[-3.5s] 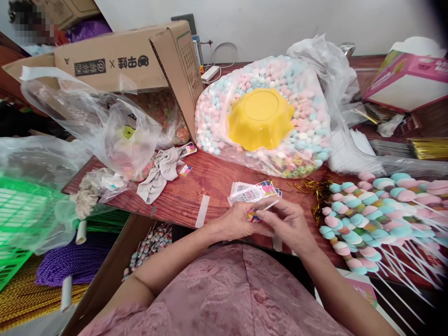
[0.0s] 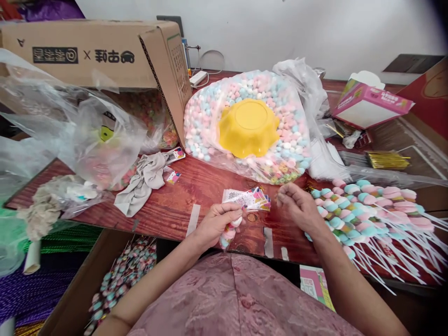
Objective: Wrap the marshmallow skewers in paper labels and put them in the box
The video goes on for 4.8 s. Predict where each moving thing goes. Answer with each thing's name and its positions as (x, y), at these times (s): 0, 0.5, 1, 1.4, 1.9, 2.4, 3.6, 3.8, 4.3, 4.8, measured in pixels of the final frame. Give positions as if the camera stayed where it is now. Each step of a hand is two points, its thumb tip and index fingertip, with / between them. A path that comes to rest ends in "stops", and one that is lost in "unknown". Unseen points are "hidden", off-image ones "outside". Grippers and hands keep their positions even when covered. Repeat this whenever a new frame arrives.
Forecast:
wrapped marshmallow skewer: (231, 229) (244, 235) (244, 237) (231, 237) (239, 235) (240, 234) (243, 269) (244, 274) (241, 278) (255, 260)
gold twist tie: (276, 198) (257, 218) (254, 222) (248, 224) (246, 215) (245, 214) (257, 266) (261, 280) (256, 264) (253, 253)
left hand: (247, 212)/(247, 216) (258, 218)/(253, 219) (260, 228)/(254, 231) (247, 222)/(242, 226) (252, 220)/(247, 227) (253, 219)/(244, 230) (264, 288)/(259, 274) (259, 297)/(260, 274) (262, 303)/(263, 287) (253, 270)/(249, 262)
right hand: (278, 197)/(277, 202) (261, 220)/(262, 208) (255, 230)/(250, 209) (254, 235)/(253, 237) (255, 224)/(243, 213) (254, 224)/(245, 213) (278, 275)/(255, 279) (272, 276)/(253, 284) (281, 296)/(259, 289) (267, 257)/(260, 265)

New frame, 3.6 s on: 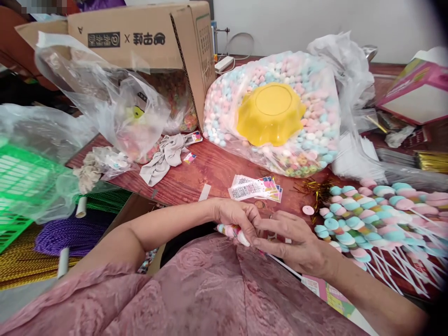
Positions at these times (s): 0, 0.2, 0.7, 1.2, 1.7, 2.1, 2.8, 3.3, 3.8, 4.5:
wrapped marshmallow skewer: (242, 237) (242, 242) (238, 244) (256, 236) (257, 194) (255, 200) (264, 182) (227, 193) (244, 197) hidden
gold twist tie: (256, 238) (257, 249) (255, 238) (254, 230) (264, 201) (271, 180) (262, 185) hidden hidden hidden
left hand: (259, 254)/(256, 245) (253, 261)/(257, 245) (253, 263)/(258, 256) (252, 243)/(249, 237) (255, 197)/(264, 182) (259, 190)/(259, 191) (260, 191)/(261, 173) (234, 185)/(237, 177) (247, 203)/(254, 197) (162, 227)/(163, 219)
right hand: (274, 247)/(251, 247) (268, 248)/(249, 251) (273, 262)/(254, 257) (267, 235)/(260, 242) (264, 190)/(261, 196) (266, 193)/(266, 200) (263, 204)/(255, 207) (252, 198)/(247, 202) (252, 195)/(255, 201) (282, 201)/(279, 203)

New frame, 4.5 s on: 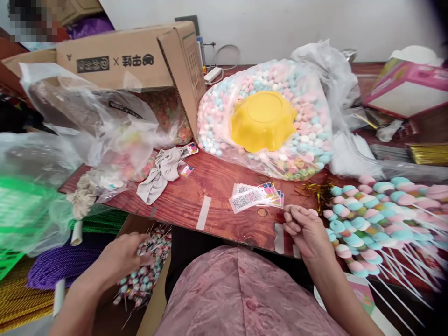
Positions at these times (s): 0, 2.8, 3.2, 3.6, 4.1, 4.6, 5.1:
pink marshmallow skewer: hidden outside (412, 228) (294, 215) (280, 219) (280, 217) (267, 224)
printed clear wrapper: (251, 197) (256, 199) (259, 199) (257, 202) (260, 211) (265, 213) (256, 222)
left hand: (164, 248)/(165, 238) (249, 200)/(245, 205) (248, 202)/(248, 205) (249, 201)/(244, 205) (254, 210)/(251, 214) (261, 216)/(260, 210) (265, 244)/(250, 223)
right hand: (286, 209)/(283, 210) outside (431, 255)/(422, 244) (322, 229)/(317, 231) (311, 230)/(301, 228) (315, 227)/(301, 224) (303, 229)/(292, 232)

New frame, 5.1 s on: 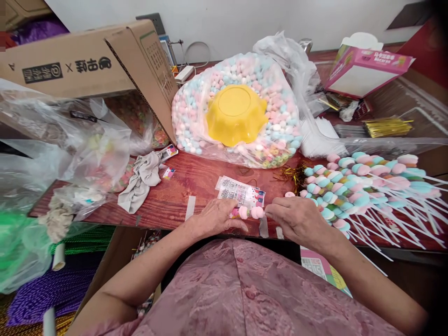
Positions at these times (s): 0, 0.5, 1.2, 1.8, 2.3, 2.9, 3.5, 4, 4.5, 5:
pink marshmallow skewer: (248, 213) (244, 215) (247, 222) (245, 222) (238, 225) (236, 217) (230, 224) (224, 197) (228, 191) (216, 216)
printed clear wrapper: (237, 213) (235, 218) (241, 223) (240, 223) (236, 226) (235, 218) (227, 227) (224, 198) (229, 193) (215, 219)
left hand: (248, 232)/(233, 215) (249, 243)/(244, 223) (249, 241)/(247, 225) (254, 242)/(253, 231) unknown
right hand: (277, 212)/(270, 217) (276, 209)/(270, 215) (277, 220)/(272, 224) (269, 222)/(266, 229) (253, 223)/(252, 227) (252, 213)/(251, 217) (251, 204)/(247, 211) (228, 197)/(229, 192) (234, 187)/(225, 185) (231, 190)/(218, 188)

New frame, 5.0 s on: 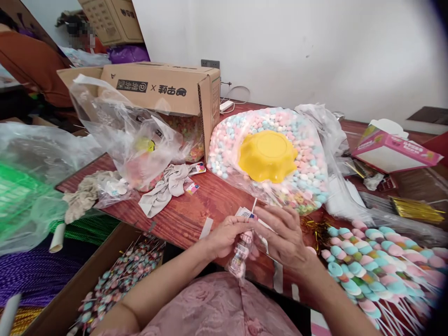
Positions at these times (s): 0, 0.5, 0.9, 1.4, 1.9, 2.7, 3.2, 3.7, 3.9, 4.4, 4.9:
pink marshmallow skewer: (242, 250) (248, 254) (230, 265) (246, 258) (230, 246) (246, 259) (252, 267) (248, 266) (247, 266) (247, 276) (243, 299)
printed clear wrapper: (241, 253) (248, 255) (227, 266) (228, 257) (229, 249) (244, 260) (250, 270) (246, 268) (246, 268) (243, 278) (240, 298)
gold twist tie: hidden hidden hidden hidden hidden (264, 250) (261, 242) (256, 242) (256, 241) (265, 258) (268, 318)
left hand: (256, 227)/(257, 236) (252, 257)/(246, 264) (253, 258)/(244, 266) (245, 257)/(243, 265) (244, 229)/(242, 233) (264, 244)/(260, 248) (267, 251)/(260, 260) (264, 251)/(256, 260) (262, 248)/(255, 258) (270, 271)/(264, 274) (274, 327)/(267, 315)
right hand: (262, 228)/(251, 222) (256, 249)/(261, 263) (261, 261)/(249, 255) (257, 252)/(257, 259) (279, 221)/(274, 222) (268, 258)/(268, 258) (266, 250)/(256, 238) (263, 251)/(251, 243) (263, 253)/(256, 239) (269, 268)/(270, 275) (275, 307)/(264, 313)

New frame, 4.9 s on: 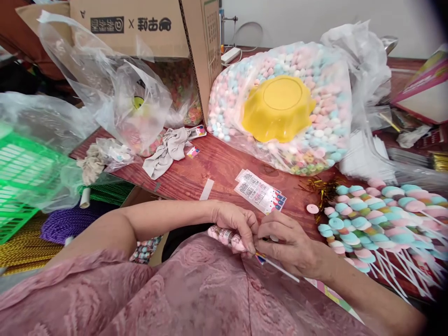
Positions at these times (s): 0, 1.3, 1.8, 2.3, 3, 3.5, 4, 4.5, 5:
pink marshmallow skewer: (234, 241) (272, 223) (251, 190) hidden hidden hidden hidden hidden hidden
printed clear wrapper: (232, 240) (273, 227) (251, 191) hidden hidden hidden hidden hidden hidden
pink and blue marshmallow skewer: hidden hidden hidden hidden hidden (442, 211) (372, 209) (293, 202) (280, 203)
printed clear wrapper: hidden hidden hidden hidden (281, 190) (267, 191) (265, 192) (260, 190) (261, 196)
printed clear wrapper with QR code: (260, 194) (272, 171) (267, 173) (266, 176) (271, 180) stops
left hand: (260, 260)/(256, 253) (268, 203)/(275, 191) (247, 197)/(252, 201) (150, 221)/(155, 214) (268, 178)/(269, 186) (252, 188)/(260, 194) (250, 191)/(251, 194) (251, 189)/(248, 192) (257, 195)/(255, 198)
right hand: (265, 248)/(253, 252) (275, 195)/(269, 195) (256, 192)/(258, 198) (266, 173)/(268, 157) (299, 197)/(292, 203) outside (445, 246)/(433, 243) (335, 223)/(332, 221) (315, 217)/(308, 218)

